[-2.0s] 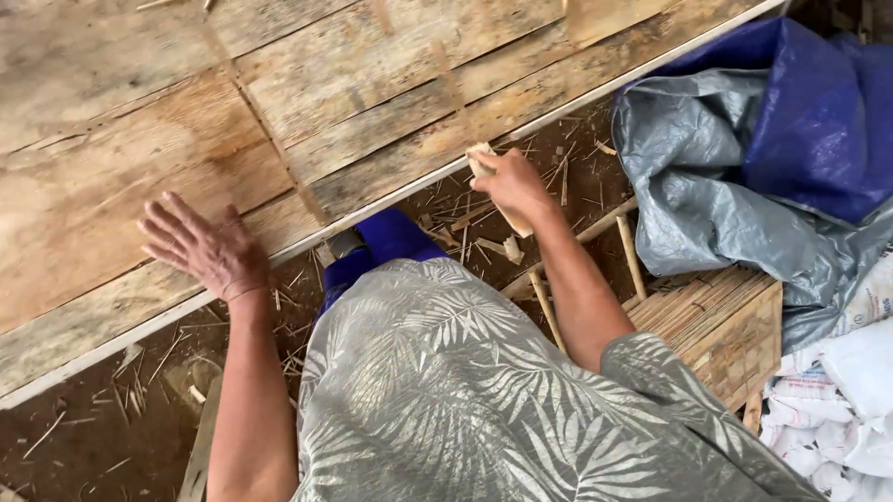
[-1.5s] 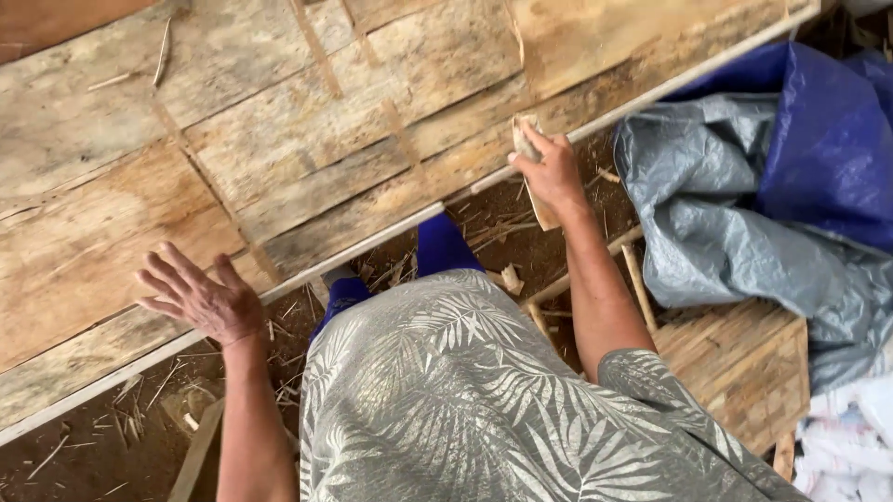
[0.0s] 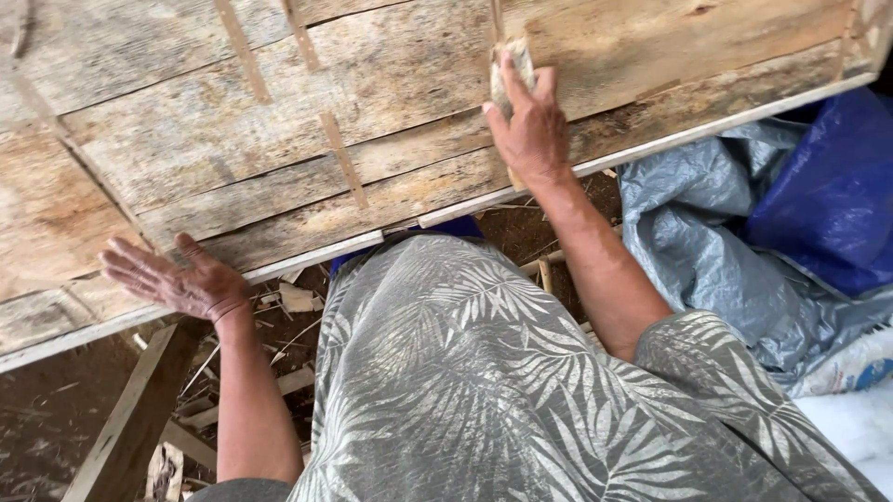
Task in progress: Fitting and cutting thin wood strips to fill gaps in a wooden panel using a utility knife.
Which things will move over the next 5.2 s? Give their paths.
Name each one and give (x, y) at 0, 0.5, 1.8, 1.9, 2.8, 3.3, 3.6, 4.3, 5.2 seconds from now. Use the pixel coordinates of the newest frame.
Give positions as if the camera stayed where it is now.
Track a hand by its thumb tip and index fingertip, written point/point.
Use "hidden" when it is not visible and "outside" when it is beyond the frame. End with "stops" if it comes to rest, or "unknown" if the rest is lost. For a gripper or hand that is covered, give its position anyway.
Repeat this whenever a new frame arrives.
flat stained wood piece: (513, 105) (515, 174) (752, 85) (774, 77) outside outside outside outside outside
left hand: (179, 237)/(109, 243) (179, 237)/(108, 246) (630, 102)/(618, 59) (643, 76)/(625, 31) outside outside outside outside outside
right hand: (487, 105)/(510, 58) (488, 174)/(512, 128) (721, 110)/(699, 89) (745, 101)/(721, 80) outside outside outside outside outside

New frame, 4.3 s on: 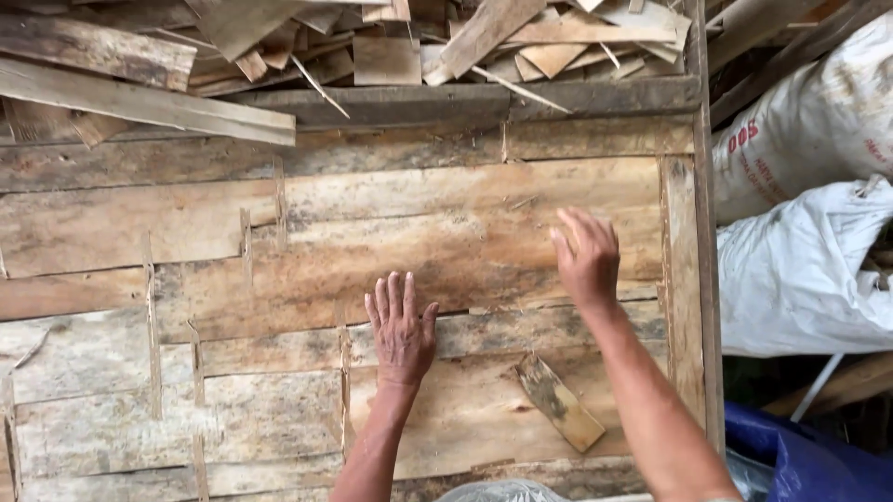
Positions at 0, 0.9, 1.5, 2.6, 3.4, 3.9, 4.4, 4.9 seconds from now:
thin brown wood strip: hidden hidden hidden outside (411, 275) (409, 317) (421, 317) (410, 318)
pale pointed wood sliver: (520, 91) (452, 113) (321, 97) (331, 72) hidden hidden hidden hidden
left hand: (438, 304)/(410, 276) (414, 241)/(376, 212) (411, 240)/(376, 213) (412, 240)/(377, 212) (399, 316)/(403, 295) (394, 320)/(396, 317) (402, 318)/(402, 316) (374, 325)/(375, 322)
right hand: (553, 231)/(557, 212) (486, 144)/(478, 126) (345, 56)/(353, 65) outside (431, 351)/(430, 328) (458, 317)/(453, 312) (464, 311)/(461, 310) (460, 310)/(454, 313)

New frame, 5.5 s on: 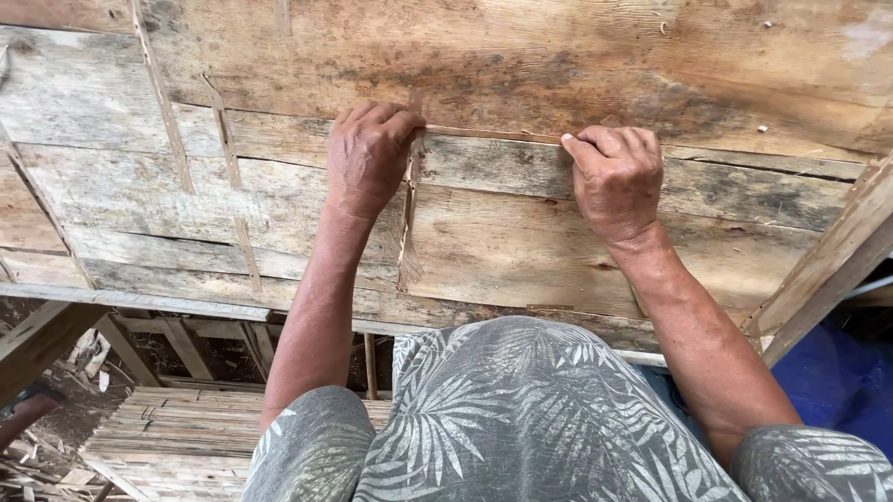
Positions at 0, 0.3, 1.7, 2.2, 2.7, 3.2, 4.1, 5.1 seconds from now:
thin brown wood strip: (491, 134) (490, 133) (516, 135) (506, 137) (514, 127) (502, 106) stops
left hand: (419, 129)/(421, 127) (426, 123)/(416, 129) (419, 120)/(428, 125) (415, 119)/(423, 123) (414, 109)/(421, 109) (451, 132)/(454, 134) (423, 153)/(419, 136) (425, 156)/(422, 142)
right hand: (578, 143)/(567, 147) (572, 137)/(567, 143) (601, 149)/(592, 142) (588, 147)/(589, 144) (613, 135)/(604, 132) (517, 140)/(517, 139) (483, 129)/(493, 139) (484, 103)/(486, 106)

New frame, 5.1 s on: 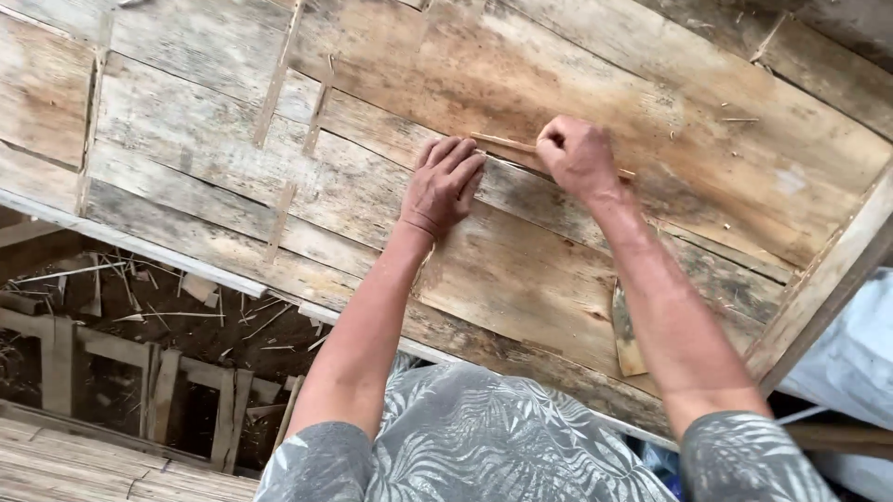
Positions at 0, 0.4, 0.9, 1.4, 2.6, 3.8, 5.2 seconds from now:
roll of brown paper tape: hidden hidden hidden outside outside outside (192, 212)
left hand: (483, 171)/(484, 159) (464, 172)/(473, 153) (77, 274)/(69, 258) outside outside outside outside
right hand: (538, 146)/(538, 149) (421, 231)/(444, 199) (346, 238)/(384, 208) (188, 152)/(190, 125) outside outside (214, 214)/(286, 236)

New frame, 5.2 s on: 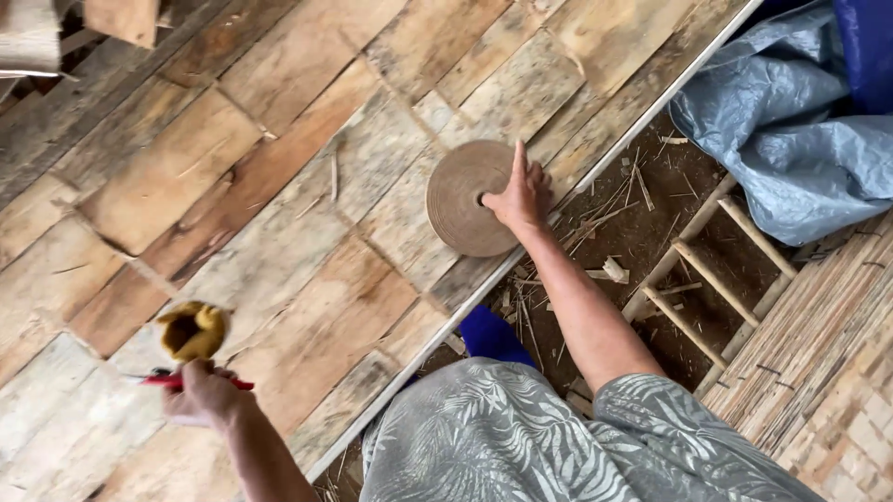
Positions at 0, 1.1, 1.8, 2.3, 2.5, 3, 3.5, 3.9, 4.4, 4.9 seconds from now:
roll of brown paper tape: (481, 198) (560, 82) (558, 85) stops
red utility knife: (188, 381) (440, 144) (490, 159) (523, 65) outside outside outside outside outside outside
plastic cup with yellow sponge: (193, 332) (460, 114) (497, 121) (548, 34) outside outside outside stops
left hand: (204, 372)/(196, 377) (439, 159)/(434, 155) (480, 173)/(472, 172) (515, 95)/(512, 92) (526, 41)/(528, 37) outside outside (468, 13)/(446, 15) outside outside
right hand: (481, 203)/(523, 142) (559, 87)/(569, 16) (559, 88)/(541, 25) (582, 31)/outside outside outside outside outside outside outside

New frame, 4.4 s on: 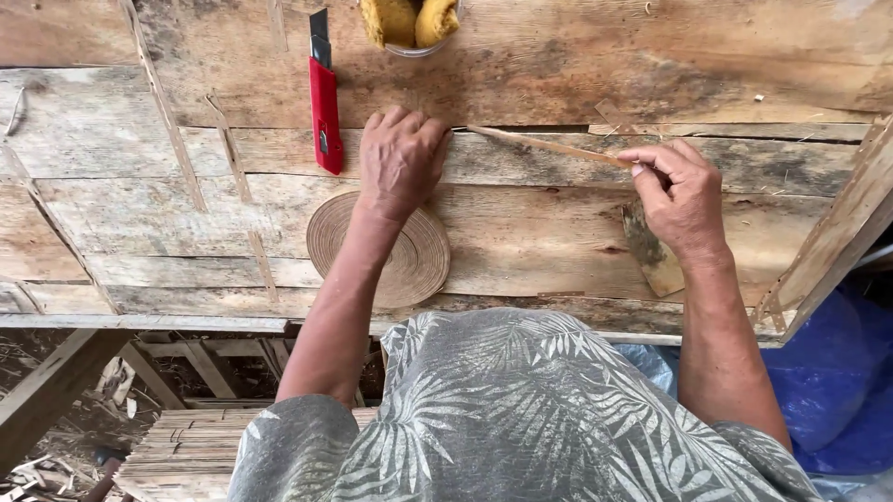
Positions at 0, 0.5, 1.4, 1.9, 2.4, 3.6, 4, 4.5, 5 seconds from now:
thin brown wood strip: (561, 148) (531, 186) (557, 189) stops
red utility knife: (324, 98) (324, 98) (506, 175) (529, 138) (530, 136) (548, 118) (534, 118) (527, 122) (528, 130)
left hand: (446, 136)/(443, 133) (392, 113)/(364, 91) (486, 186)/(480, 165) (445, 141)/(438, 138) (446, 140)/(438, 143) (447, 138)/(442, 136) (431, 137)/(425, 137) stops
right hand: (638, 166)/(624, 156) (607, 179)/(601, 171) (531, 197)/(525, 175) (568, 154)/(561, 137) (569, 147)/(560, 136) (579, 124)/(564, 121) (569, 125)/(553, 108) (567, 124)/(554, 115) (577, 136)/(554, 121)

